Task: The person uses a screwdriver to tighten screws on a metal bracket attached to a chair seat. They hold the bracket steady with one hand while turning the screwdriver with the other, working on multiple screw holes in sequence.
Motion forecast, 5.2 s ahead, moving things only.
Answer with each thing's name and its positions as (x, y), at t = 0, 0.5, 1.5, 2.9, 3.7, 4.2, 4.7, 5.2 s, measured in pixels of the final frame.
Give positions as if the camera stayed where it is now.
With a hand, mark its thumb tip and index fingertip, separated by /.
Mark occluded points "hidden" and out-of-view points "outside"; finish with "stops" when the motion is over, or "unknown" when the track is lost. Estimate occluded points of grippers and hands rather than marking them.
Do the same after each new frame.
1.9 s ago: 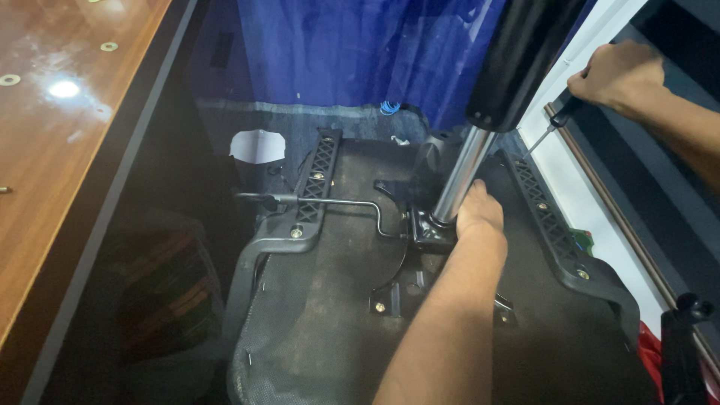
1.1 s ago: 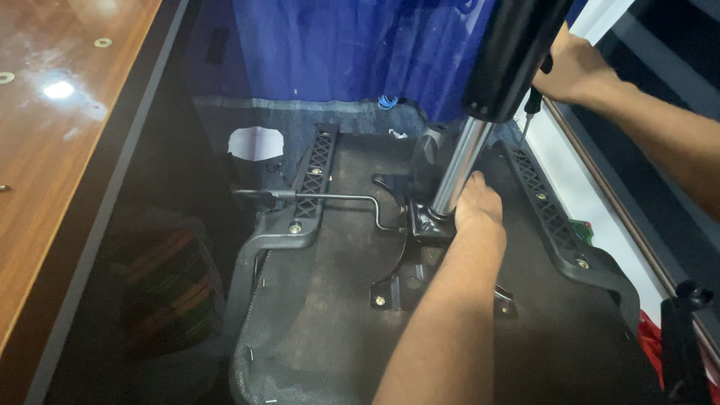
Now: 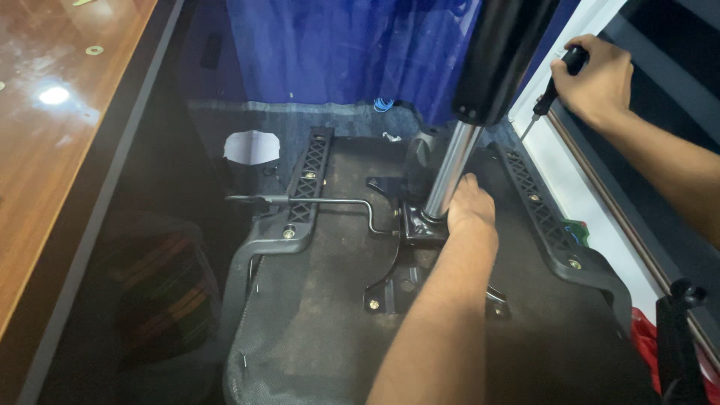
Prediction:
black-handled screwdriver: (547, 99) (560, 100) (562, 101) (570, 113) (552, 99) (544, 102) (551, 97) (565, 102)
right hand: (558, 67)/(574, 50) (570, 61)/(583, 59) (571, 68)/(578, 65) (614, 63)/(601, 72) (552, 65)/(591, 78) (552, 70)/(572, 81) (559, 68)/(575, 82) (578, 74)/(590, 80)

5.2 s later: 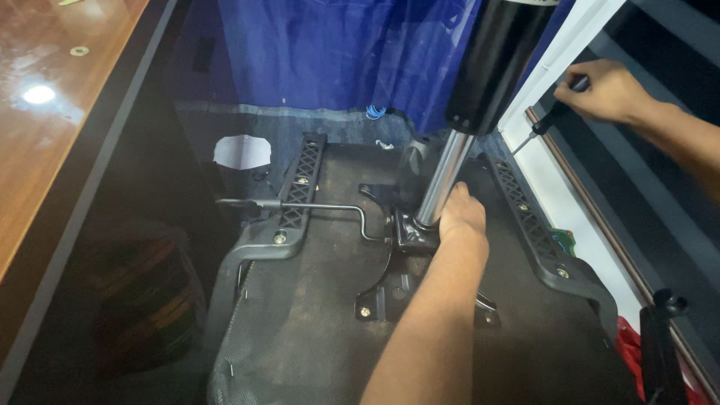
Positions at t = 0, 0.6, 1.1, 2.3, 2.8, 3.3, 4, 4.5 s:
black-handled screwdriver: (548, 118) (543, 109) (540, 112) (559, 138) (513, 182) (532, 198) (529, 201) (527, 209)
left hand: (474, 235)/(463, 209) (470, 234)/(460, 204) (469, 235)/(460, 207) (476, 229)/(474, 208) (442, 230)/(422, 174) (458, 218)/(433, 206) (456, 225)/(433, 197) (452, 230)/(431, 199)
right hand: (559, 93)/(570, 98) (550, 75)/(564, 69) (551, 76)/(558, 75) (599, 127)/(619, 123) (553, 174)/(547, 179) (571, 174)/(586, 178) (555, 185)/(586, 180) (546, 200)/(594, 190)

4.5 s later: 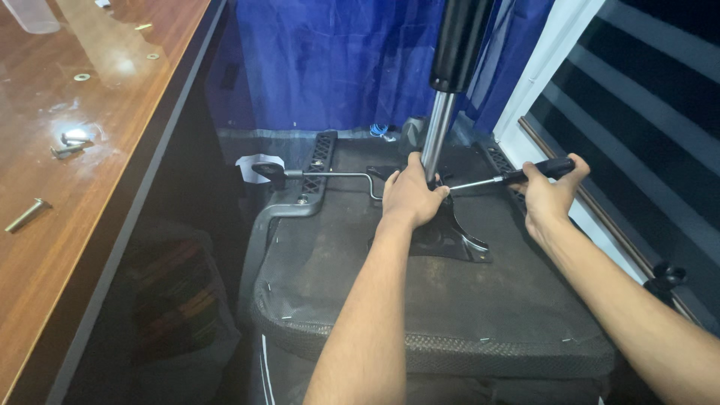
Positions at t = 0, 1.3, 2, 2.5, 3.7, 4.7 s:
black-handled screwdriver: (513, 178) (528, 183) stops
left hand: (446, 191)/(426, 167) (459, 190)/(444, 171) (471, 220)/(444, 170) stops
right hand: (527, 167)/(568, 154) (540, 172)/(580, 157) (544, 172)/(597, 157) (539, 172)/(591, 156) (538, 174)/(587, 156) (540, 172)/(593, 152)

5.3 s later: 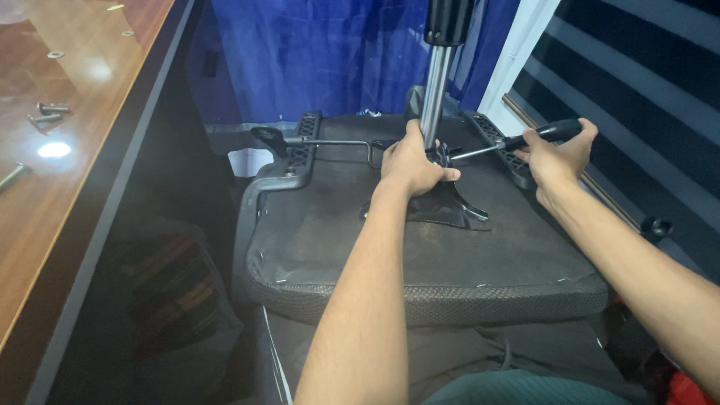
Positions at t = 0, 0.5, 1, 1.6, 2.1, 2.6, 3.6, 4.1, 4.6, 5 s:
right hand: (531, 137)/(578, 121) (535, 139)/(580, 124) (543, 137)/(576, 132) (569, 130)/(576, 127) (577, 133)/(571, 129) (569, 131)/(574, 137) (572, 132)/(575, 131) (578, 131)/(574, 125) (572, 137)/(580, 130) (578, 130)/(573, 126)

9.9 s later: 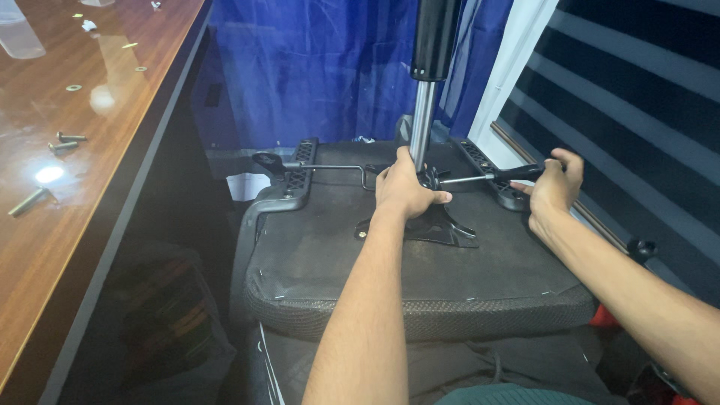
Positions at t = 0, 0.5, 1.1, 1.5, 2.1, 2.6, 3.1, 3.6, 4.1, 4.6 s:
right hand: (555, 163)/(558, 153) (560, 164)/(548, 156) (560, 162)/(549, 156) (565, 152)/(550, 163) (569, 157)/(549, 165) (563, 155)/(550, 160) (559, 157)/(548, 157) (561, 156)/(550, 161) (556, 158)/(550, 160) (553, 157)/(549, 157)

